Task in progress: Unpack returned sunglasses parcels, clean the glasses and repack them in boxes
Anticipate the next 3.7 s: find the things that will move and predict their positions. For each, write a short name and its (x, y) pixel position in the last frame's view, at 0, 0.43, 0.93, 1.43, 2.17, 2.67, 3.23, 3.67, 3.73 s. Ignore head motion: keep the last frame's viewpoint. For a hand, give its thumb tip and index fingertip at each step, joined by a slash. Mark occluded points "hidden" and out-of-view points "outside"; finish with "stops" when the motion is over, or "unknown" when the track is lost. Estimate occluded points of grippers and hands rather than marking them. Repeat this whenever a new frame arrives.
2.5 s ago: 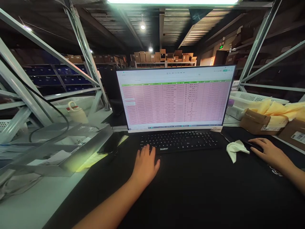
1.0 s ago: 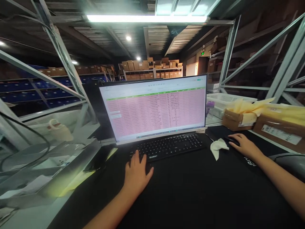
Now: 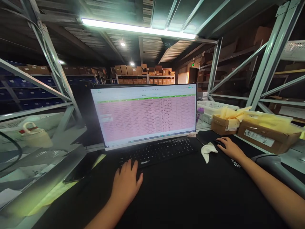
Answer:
left hand: (138, 172)/(135, 161) (139, 174)/(136, 162) (140, 175)/(136, 162) (140, 175)/(136, 163) (142, 174)/(136, 161) stops

